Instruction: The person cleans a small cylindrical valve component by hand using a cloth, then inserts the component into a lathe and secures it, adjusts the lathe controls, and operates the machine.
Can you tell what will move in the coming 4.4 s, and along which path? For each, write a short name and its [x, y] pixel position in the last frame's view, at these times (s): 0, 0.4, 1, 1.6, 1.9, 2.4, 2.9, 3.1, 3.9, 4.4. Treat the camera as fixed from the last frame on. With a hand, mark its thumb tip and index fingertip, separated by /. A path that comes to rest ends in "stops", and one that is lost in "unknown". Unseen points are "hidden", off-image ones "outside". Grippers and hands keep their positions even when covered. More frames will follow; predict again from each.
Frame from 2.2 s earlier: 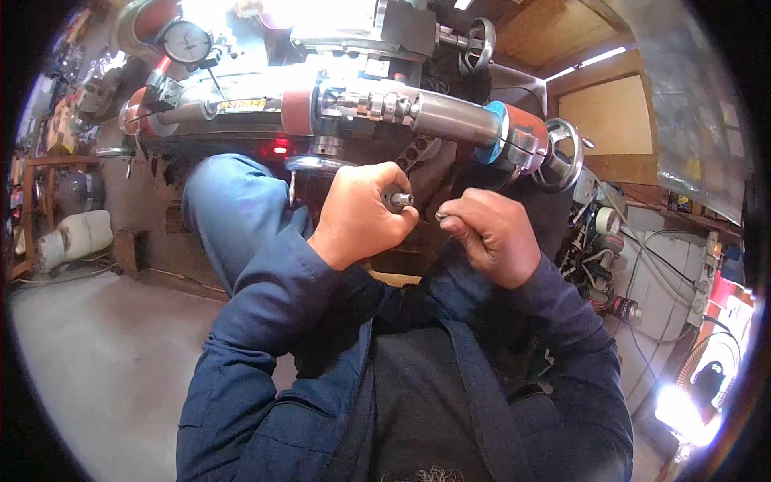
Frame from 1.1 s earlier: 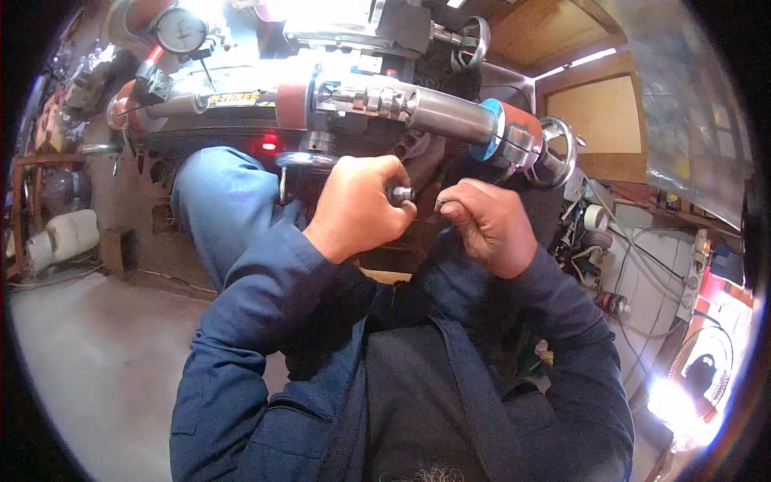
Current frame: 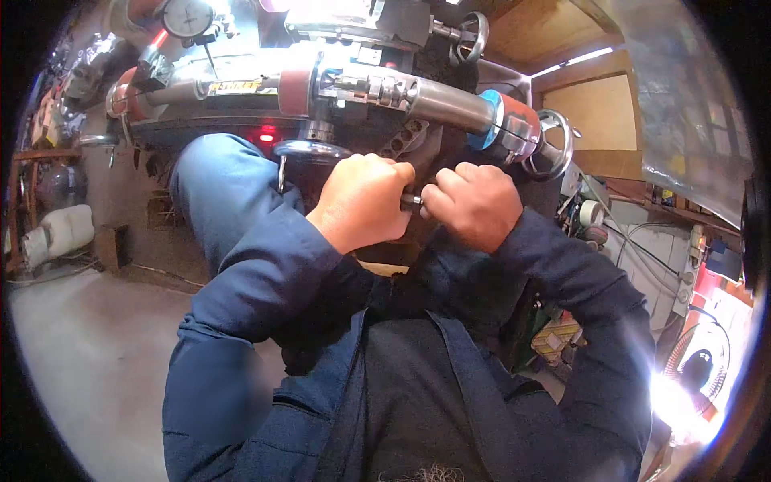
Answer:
small cylindrical metal valve component: [407, 199] [401, 193] [389, 175] [403, 197] [394, 172] [406, 201] [381, 161] [381, 177] [386, 217] [257, 165]
small thin metal hand tool: [420, 201] [412, 194] [434, 190] [414, 199] [442, 176] [421, 204] [453, 213] [455, 216] [433, 239] hidden
left hand: [399, 201]/[396, 186] [393, 191]/[388, 177] [399, 181]/[390, 166] [391, 199]/[388, 184] [402, 181]/[396, 165] [395, 203]/[393, 187] [400, 166]/[397, 158] [404, 178]/[397, 172] [400, 227]/[395, 219] [236, 172]/[277, 131]
right hand: [429, 204]/[439, 201] [427, 194]/[434, 194] [435, 192]/[440, 189] [421, 205]/[427, 193] [443, 173]/[435, 207] [432, 205]/[436, 193] [460, 192]/[440, 233] [447, 229]/[435, 183] [437, 239]/[444, 223] [575, 226]/[584, 227]

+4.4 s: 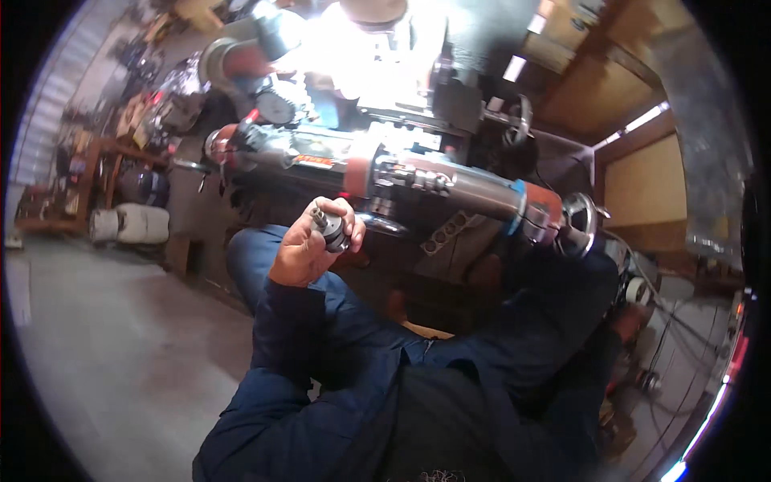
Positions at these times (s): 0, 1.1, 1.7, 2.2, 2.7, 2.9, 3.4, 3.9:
small cylindrical metal valve component: [330, 228] [351, 166] [354, 161] [342, 158] stops
round silver tailstock knob: [213, 145] [213, 145] [213, 145] [213, 145] [213, 145] [238, 138] stops
left hand: [314, 231]/[349, 205] [331, 165]/[335, 158] [336, 157]/[344, 152] [335, 157]/[351, 147] [195, 171]/[204, 167] [209, 131]/[227, 123] [185, 163]/[205, 149] [173, 174]/[194, 160]
right hand: [629, 305]/[638, 306] [645, 293]/[649, 295] [347, 171]/[337, 135] [349, 172]/[343, 142] [348, 173]/[344, 141] [347, 172]/[343, 140] [348, 173]/[343, 142] [353, 171]/[348, 139]

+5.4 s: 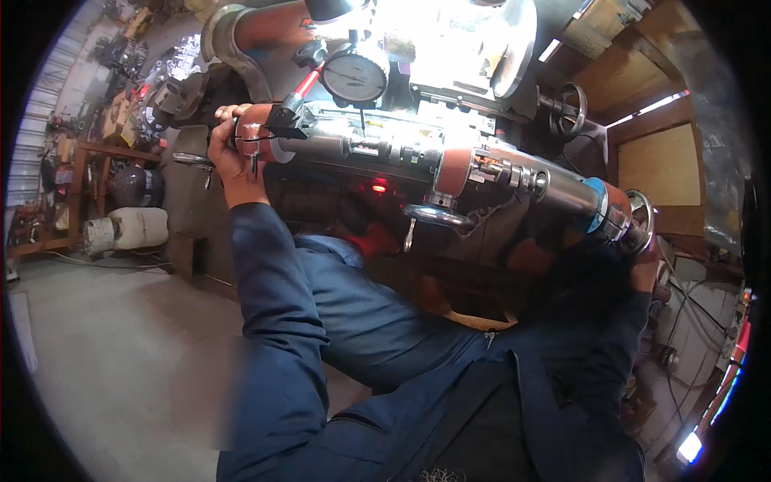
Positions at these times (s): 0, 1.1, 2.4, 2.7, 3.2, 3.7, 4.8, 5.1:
left hand: [218, 127]/[217, 114] [209, 127]/[220, 122] [211, 124]/[230, 114] [213, 121]/[226, 113] [209, 123]/[226, 90] [225, 127]/[215, 115] [210, 129]/[225, 117] [212, 126]/[229, 115]
right hand: [642, 234]/[641, 222] [629, 224]/[628, 217] [637, 207]/[632, 201] [634, 241]/[626, 237] [664, 203]/[658, 192] [639, 185]/[643, 171] [641, 201]/[633, 197] [636, 224]/[632, 219]

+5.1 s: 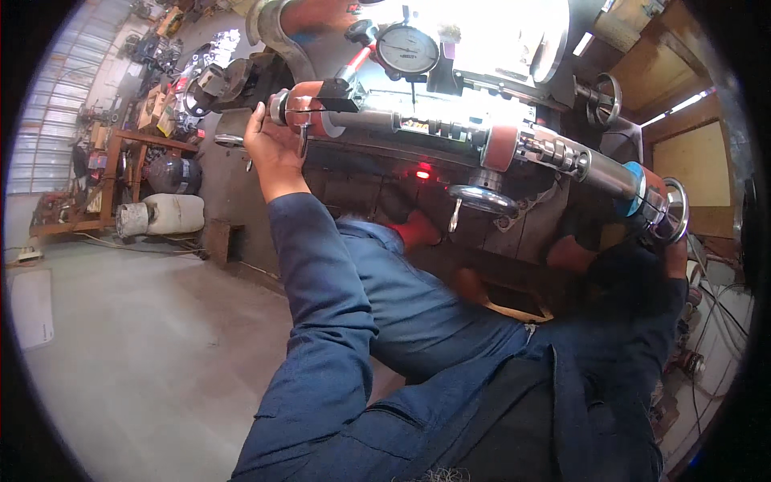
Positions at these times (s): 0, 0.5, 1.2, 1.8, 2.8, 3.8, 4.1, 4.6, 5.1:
small cylindrical metal valve component: [445, 129] [445, 129] [445, 129] [445, 129] [445, 129] [433, 133] [426, 130] [435, 126] [427, 129]
dark blue handheld power tool: hidden hidden hidden hidden [725, 295] [489, 109] [530, 121] hidden hidden
left hand: [262, 103]/[280, 94] [262, 101]/[278, 94] [240, 114]/[247, 107] [360, 133]/[360, 133] [437, 131]/[426, 124] [466, 129]/[462, 111] [450, 126]/[452, 106] [437, 116]/[445, 115] [414, 118]/[426, 113]
right hand: [672, 222]/[668, 219] [696, 216]/[688, 206] [719, 259]/[723, 248] [685, 345]/[682, 343] [725, 291]/[729, 307] [449, 124]/[467, 71] [521, 133]/[559, 65] [693, 220]/[694, 197] [665, 205]/[664, 197]

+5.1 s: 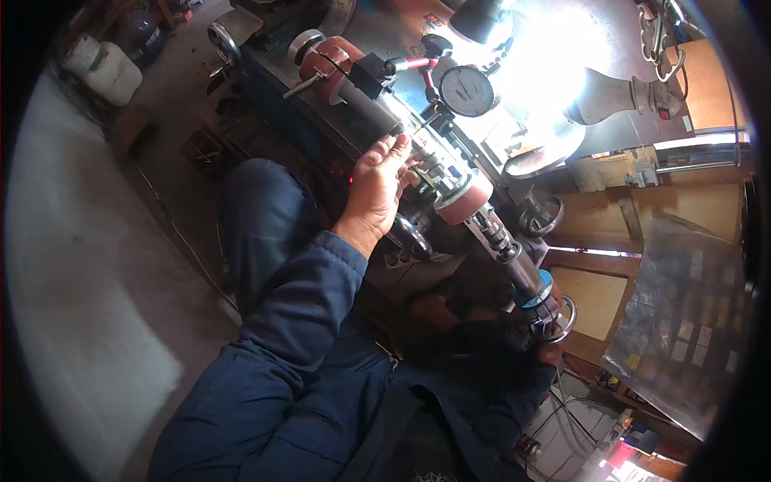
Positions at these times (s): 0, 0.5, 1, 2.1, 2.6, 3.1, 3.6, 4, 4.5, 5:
small cylindrical metal valve component: [419, 153] [420, 150] [420, 150] [421, 152] [427, 162] [438, 164] [447, 161] [448, 161] [440, 158] [429, 152]
dark blue handheld power tool: hidden hidden hidden hidden [627, 281] [458, 151] [455, 147] [447, 159] [475, 160] [570, 364]
left hand: [404, 135]/[414, 138] [405, 141]/[409, 136] [401, 141]/[407, 139] [414, 147]/[414, 136] [443, 166]/[441, 156] [451, 171]/[455, 156] [459, 175]/[463, 155] [459, 170]/[461, 154] [451, 172]/[457, 153] [428, 150]/[438, 143]
right hand: [549, 314]/[551, 308] [565, 339]/[557, 336] [565, 300]/[558, 300] [585, 320]/[572, 322] [633, 293]/[668, 277] [448, 156]/[476, 124] [436, 153]/[464, 117] [408, 145]/[426, 119] [480, 166]/[518, 140] [604, 342]/[601, 328]

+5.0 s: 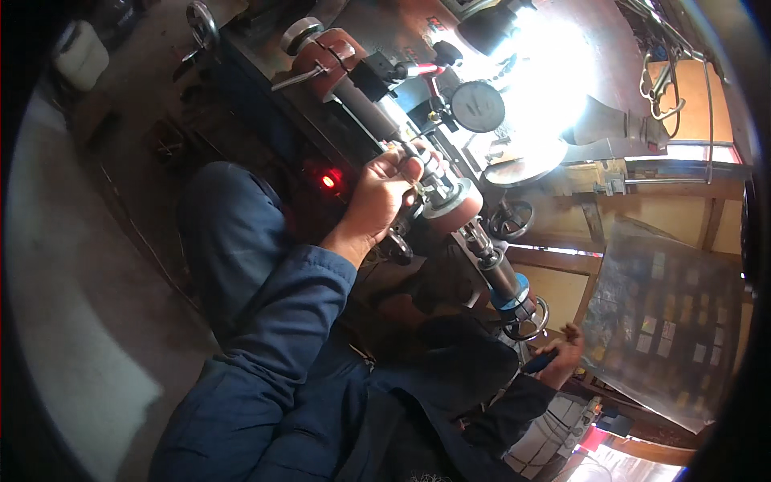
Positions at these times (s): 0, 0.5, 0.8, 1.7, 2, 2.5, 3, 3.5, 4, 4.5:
left hand: [421, 158]/[430, 151] [421, 147]/[417, 160] [404, 147]/[411, 145] stops
right hand: [574, 339]/[571, 327] [538, 311]/[534, 304] [508, 290]/[504, 291] [552, 314]/[539, 315] [526, 299]/[516, 303] [530, 341]/[519, 347] [539, 306]/[529, 311] [526, 338]/[515, 348] [553, 316]/[540, 318] [516, 309]/[509, 315]

